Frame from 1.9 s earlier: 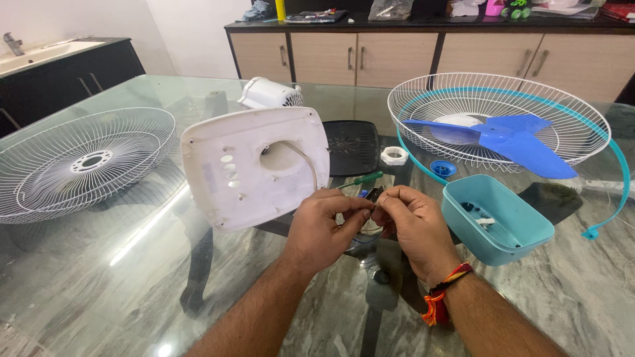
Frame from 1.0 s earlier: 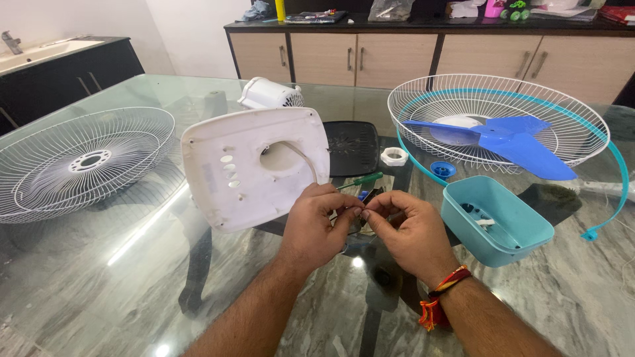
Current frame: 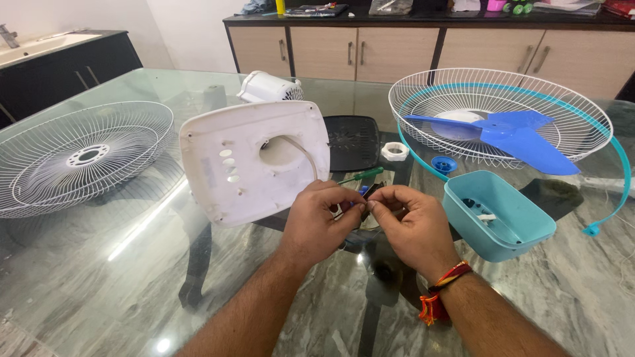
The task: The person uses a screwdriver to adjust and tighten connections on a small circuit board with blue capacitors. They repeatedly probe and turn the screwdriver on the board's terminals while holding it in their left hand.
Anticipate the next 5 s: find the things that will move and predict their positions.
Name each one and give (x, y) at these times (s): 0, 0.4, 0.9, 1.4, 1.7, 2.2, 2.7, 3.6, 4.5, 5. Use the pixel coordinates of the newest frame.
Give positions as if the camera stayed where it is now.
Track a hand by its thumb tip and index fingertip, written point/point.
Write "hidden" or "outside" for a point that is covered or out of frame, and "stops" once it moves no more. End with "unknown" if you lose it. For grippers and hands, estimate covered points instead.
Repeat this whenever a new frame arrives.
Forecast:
black switch board with blue buttons: (369, 192) (365, 196) (366, 194) (368, 192) (369, 194) (376, 205) (386, 191) (384, 175) (392, 178) (384, 187)
fan cable with coloured wires: (316, 174) (317, 174) (318, 175) (318, 173) (320, 173) (318, 171) (322, 193) (329, 182) (332, 193) (329, 191)
left hand: (360, 210)/(361, 204) (356, 209)/(358, 201) (360, 205)/(361, 203) (361, 205)/(359, 200) (355, 201)/(354, 197) (334, 188)/(336, 189) (326, 182)/(335, 183) (341, 197)/(344, 188) (316, 190)/(325, 185) (311, 188)/(320, 182)
right hand: (372, 206)/(368, 204) (371, 211)/(367, 195) (370, 208)/(368, 203) (374, 205)/(371, 203) (376, 210)/(377, 187) (381, 218)/(374, 195) (397, 208)/(399, 187) (401, 181)/(394, 178) (393, 206)/(392, 191) (393, 206)/(392, 198)

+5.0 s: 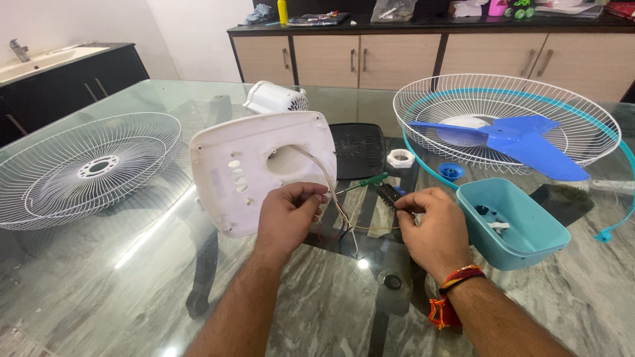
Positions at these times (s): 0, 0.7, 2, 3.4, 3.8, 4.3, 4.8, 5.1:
black switch board with blue buttons: (391, 196) (379, 180) (284, 202) (306, 220) (308, 222) (320, 225) (319, 229) (314, 228)
fan cable with coloured wires: (336, 201) (338, 205) (330, 197) (351, 189) (358, 188) (338, 201) (333, 211) (335, 213)
left hand: (318, 199)/(327, 192) (324, 185)/(330, 170) (271, 209)/(277, 189) (302, 226)/(295, 205) (303, 227)/(299, 201) (307, 226)/(320, 203) (306, 230)/(322, 205) (300, 228)/(318, 205)
right hand: (401, 215)/(399, 207) (385, 200)/(392, 173) (320, 277)/(301, 250) (357, 228)/(361, 203) (372, 226)/(375, 215) (354, 230)/(354, 222) (366, 224)/(355, 220) (360, 225)/(351, 222)

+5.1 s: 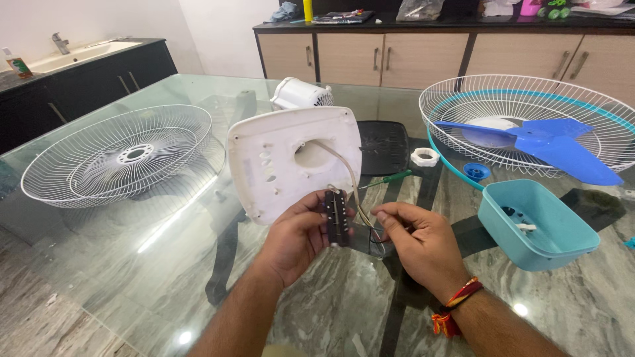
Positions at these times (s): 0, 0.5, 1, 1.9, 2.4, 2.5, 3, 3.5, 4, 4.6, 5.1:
black switch board with blue buttons: (336, 217) (327, 220) (358, 198) (354, 188) (362, 186) (366, 186) (364, 186) (361, 188) (363, 167) (317, 165) (277, 174)
fan cable with coloured wires: (358, 203) (357, 199) (378, 197) (368, 179) (358, 154) (358, 153) (359, 154) (360, 151) (372, 188) (366, 184) (360, 189)
left hand: (322, 216)/(341, 195) (330, 203)/(336, 196) (361, 177)/(370, 174) (348, 166)/(362, 169) (357, 177)/(369, 159) (363, 179)/(372, 162) (360, 178)/(371, 165) (353, 174)/(372, 164) (350, 169)/(351, 156) (309, 171)/(305, 162) (268, 173)/(260, 164)
right hand: (382, 217)/(373, 214) (381, 217)/(381, 217) (411, 192)/(409, 189) (392, 178)/(393, 181) (392, 181)/(386, 172) (393, 177)/(385, 171) (395, 179)/(389, 179) (382, 182)/(379, 177) (389, 180)/(385, 179) (393, 177)/(394, 179) (388, 185)/(389, 188)

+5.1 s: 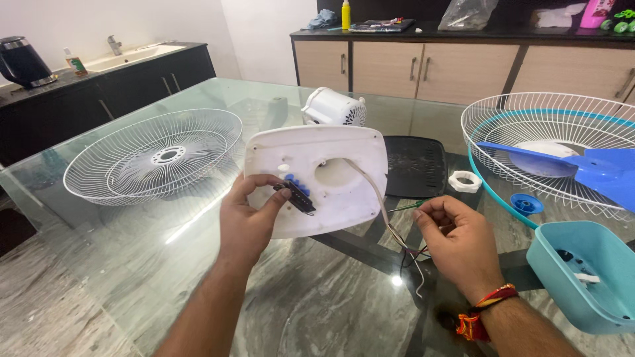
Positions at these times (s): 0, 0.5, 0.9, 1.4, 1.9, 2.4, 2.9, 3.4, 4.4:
black switch board with blue buttons: (298, 194) (347, 220) (344, 214) (368, 211) (396, 203) (408, 203) (394, 213) (368, 199) (371, 204)
fan cable with coloured wires: (386, 218) (411, 221) (415, 199) (408, 227) (408, 227) (408, 227) (408, 227) (414, 214) (426, 209)
white fan base with motor: (316, 180) (368, 180) stops
left hand: (289, 193)/(282, 183) (342, 218)/(335, 209) (340, 220)/(332, 208) (377, 230)/(374, 217) (381, 229)/(382, 223) (384, 232)/(380, 220) (394, 226)/(405, 192) (369, 201)/(369, 179) (373, 206)/(375, 184)
right hand: (417, 216)/(418, 218) (414, 215)/(418, 199) (397, 219)/(398, 214) (453, 197)/(435, 228) (409, 233)/(419, 204) (431, 216)/(431, 206) (418, 225)/(416, 217) (399, 265)/(400, 258) (401, 233)/(395, 226)

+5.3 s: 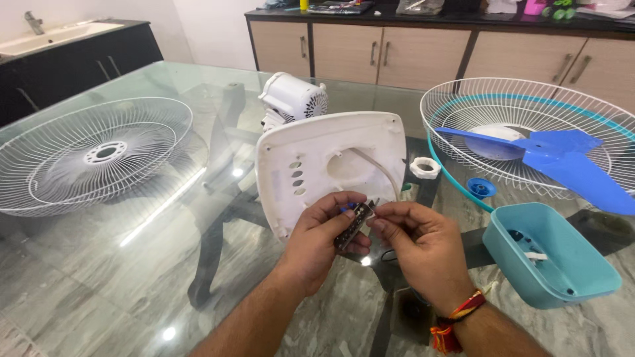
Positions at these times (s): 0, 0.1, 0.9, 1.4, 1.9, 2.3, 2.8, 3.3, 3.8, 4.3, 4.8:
black switch board with blue buttons: (353, 224) (356, 222) (353, 230) (364, 253) stops
left hand: (352, 212)/(364, 199) (351, 211)/(364, 200) (368, 231)/(376, 230) (359, 216)/(371, 195) (369, 217)/(369, 213) (351, 209)/(352, 202) (373, 218)/(374, 217) (370, 223)/(371, 195) (371, 212)/(376, 210) (372, 212)/(364, 223) (358, 205)/(366, 202)
right hand: (381, 225)/(375, 214) (381, 223)/(376, 213) (397, 211)/(386, 190) (396, 219)/(389, 215) (391, 223)/(388, 213) (403, 216)/(399, 206) (387, 226)/(382, 218) (396, 221)/(390, 216) (388, 226)/(388, 216) (381, 229)/(381, 221) (382, 228)/(382, 220)

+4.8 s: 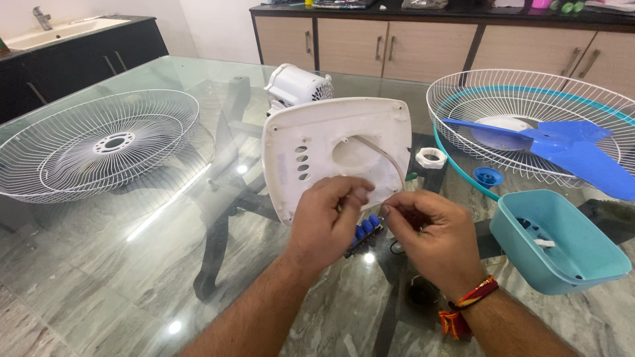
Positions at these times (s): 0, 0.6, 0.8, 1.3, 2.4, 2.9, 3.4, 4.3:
black switch board with blue buttons: (365, 233) (365, 233) (365, 233) (365, 233) (365, 233) (365, 233) (365, 233) (357, 203)
left hand: (362, 190)/(370, 187) (368, 198)/(369, 203) (374, 190)/(363, 209) (365, 203)/(377, 193) (375, 204)/(373, 197) (361, 194)/(361, 189) (360, 200)/(356, 199) (361, 193)/(360, 183)
right hand: (386, 214)/(385, 206) (383, 219)/(381, 210) (383, 221)/(378, 210) (386, 214)/(385, 207) (386, 206)/(384, 199) (389, 204)/(388, 201) (399, 201)/(396, 198) (389, 205)/(385, 200)

